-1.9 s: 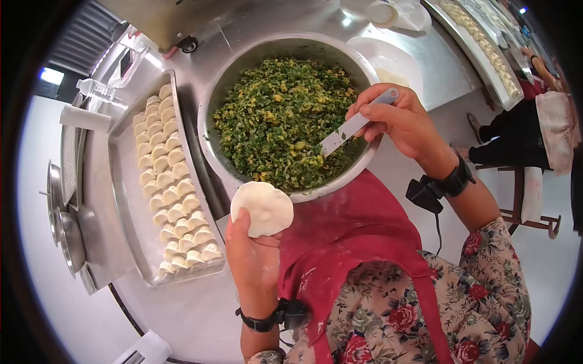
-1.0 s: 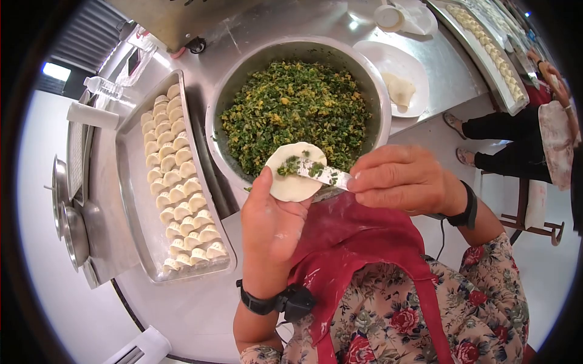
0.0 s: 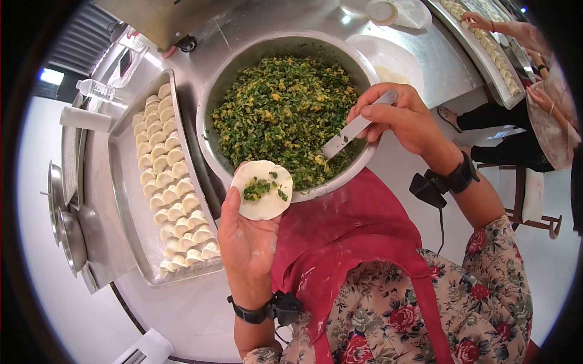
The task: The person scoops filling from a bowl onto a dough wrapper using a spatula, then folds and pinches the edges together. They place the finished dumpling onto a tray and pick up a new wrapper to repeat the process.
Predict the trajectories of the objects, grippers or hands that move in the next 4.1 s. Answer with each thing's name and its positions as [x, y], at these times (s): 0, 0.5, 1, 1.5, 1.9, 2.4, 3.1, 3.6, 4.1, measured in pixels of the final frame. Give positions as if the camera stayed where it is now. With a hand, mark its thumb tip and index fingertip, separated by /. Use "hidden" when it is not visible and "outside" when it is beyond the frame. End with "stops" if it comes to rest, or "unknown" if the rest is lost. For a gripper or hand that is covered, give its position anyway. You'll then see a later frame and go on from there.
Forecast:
flat metal spatula: [357, 126] [353, 114] [334, 145] [351, 145] [351, 139] [356, 120] [342, 173] [346, 144] [363, 122]
round dough wrapper (dumpling): [261, 190] [275, 183] [289, 175] [263, 177] [254, 185] [262, 180] [282, 167] [287, 169] [279, 177]
right hand: [367, 110]/[359, 111] [373, 94]/[363, 93] [376, 146]/[365, 136] [391, 155]/[386, 144] [365, 127]/[356, 129] [384, 96]/[374, 98] [379, 198]/[370, 185] [385, 120]/[368, 117] [389, 132]/[384, 121]

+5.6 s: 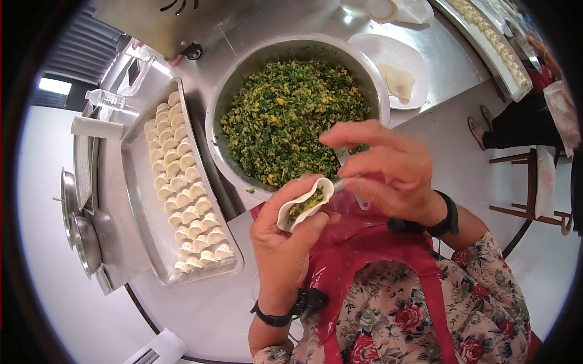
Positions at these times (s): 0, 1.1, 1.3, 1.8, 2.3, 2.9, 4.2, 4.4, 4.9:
left hand: [323, 216]/[308, 178] [330, 208]/[310, 173] [332, 208]/[310, 171] [327, 209]/[309, 175] [330, 215]/[311, 176] [329, 210]/[313, 173] [327, 210]/[305, 170] [319, 204]/[302, 169] [322, 212]/[309, 172]
right hand: [348, 185]/[345, 169] [327, 204]/[325, 169] [328, 209]/[329, 184] [326, 213]/[326, 186] [330, 218]/[329, 197] [327, 211]/[328, 193] [328, 211]/[324, 193] [321, 198]/[324, 190] [324, 199]/[326, 189]

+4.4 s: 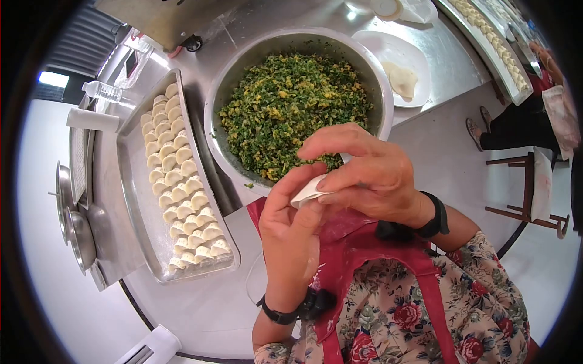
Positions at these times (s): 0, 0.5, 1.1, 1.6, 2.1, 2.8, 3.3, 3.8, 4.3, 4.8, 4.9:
round dough wrapper (dumpling): [312, 192] [316, 199] [311, 194] [309, 202] [308, 196] [310, 199] [309, 195] [310, 198] [321, 194] [320, 198] [321, 200]
left hand: [322, 200]/[305, 164] [324, 208]/[311, 167] [308, 198]/[294, 165] [313, 205]/[300, 167] [318, 200]/[293, 165] [316, 204]/[305, 170] [313, 200]/[292, 165] [319, 202]/[303, 165] [315, 204]/[308, 165] [298, 196]/[317, 168] [296, 196]/[316, 172]
right hand: [325, 194]/[328, 186] [327, 195]/[330, 185] [313, 202]/[315, 182] [316, 203]/[315, 185] [319, 207]/[316, 188] [316, 197]/[316, 185] [318, 202]/[316, 186] [319, 196]/[316, 189] [323, 200]/[322, 187] [320, 205]/[315, 192] [320, 207]/[312, 196]

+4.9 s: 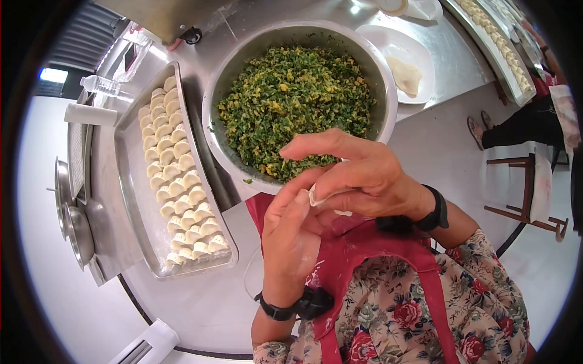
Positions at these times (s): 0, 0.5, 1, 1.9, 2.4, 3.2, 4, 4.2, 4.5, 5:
round dough wrapper (dumpling): [322, 197] [336, 202] [338, 201] [344, 202] [329, 205] [326, 201] [326, 199] [320, 206] [326, 201] [318, 208]
left hand: [297, 193]/[317, 168] [274, 192]/[321, 174] [275, 197]/[326, 175] [284, 204]/[329, 179] [295, 199]/[322, 176] [305, 198]/[321, 168] [291, 190]/[318, 166] [288, 192]/[314, 167] stops
right hand: [321, 204]/[313, 193] [328, 206]/[322, 194] [324, 212]/[314, 194] [333, 225]/[322, 203] [334, 225]/[321, 207] [328, 211]/[317, 198] [315, 201]/[312, 185] [319, 205]/[315, 192] [316, 209]/[304, 178] [320, 220]/[305, 191]

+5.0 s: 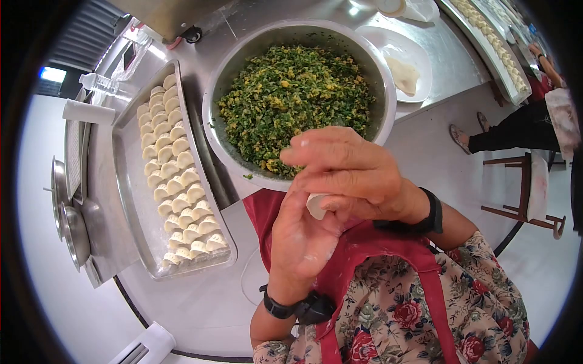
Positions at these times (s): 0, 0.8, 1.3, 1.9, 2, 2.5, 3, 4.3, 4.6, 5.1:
round dough wrapper (dumpling): [320, 202] [317, 204] [315, 203] [327, 206] [322, 197] [333, 201] [340, 192] hidden [359, 237] [362, 250]
left hand: [290, 185]/[315, 159] [295, 190]/[319, 158] [291, 182]/[321, 155] [288, 187]/[316, 163] [285, 187]/[317, 165] [284, 178]/[339, 163] [288, 172]/[343, 155] [330, 212]/[365, 190] [335, 226]/[362, 194] [317, 227]/[364, 204]
right hand: [323, 214]/[307, 184] [315, 209]/[317, 184] [320, 212]/[317, 190] [321, 208]/[315, 191] [328, 213]/[316, 193] [335, 216]/[330, 204] [340, 220]/[338, 209] [357, 261]/[354, 254] [362, 268]/[360, 259] [357, 256]/[351, 250]

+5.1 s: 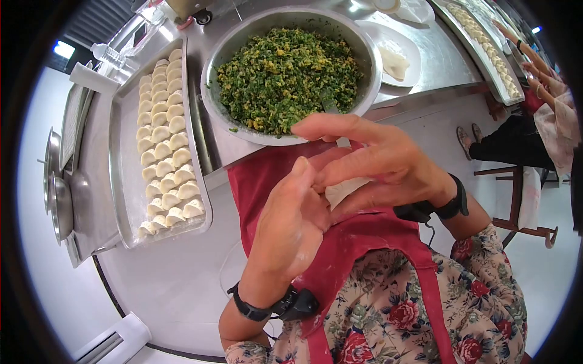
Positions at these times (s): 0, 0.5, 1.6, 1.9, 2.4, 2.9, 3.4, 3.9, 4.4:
round dough wrapper (dumpling): [344, 191] [331, 178] [316, 197] [320, 184] [320, 189] [323, 193] [226, 190] [163, 187] [136, 212]
left hand: [295, 153]/[348, 145] [273, 158]/[330, 141] [262, 167]/[301, 145] [276, 159]/[310, 141] [276, 163]/[315, 144] [285, 155]/[339, 145] [301, 154]/[337, 147] [163, 192]/[163, 168] [134, 212]/[137, 202]
right hand: [339, 204]/[332, 187] [341, 208]/[327, 178] [318, 203]/[312, 172] [320, 208]/[303, 156] [321, 212]/[298, 160] [334, 206]/[318, 188] [333, 211]/[334, 204] [336, 155]/[322, 131] [359, 139]/[352, 128]

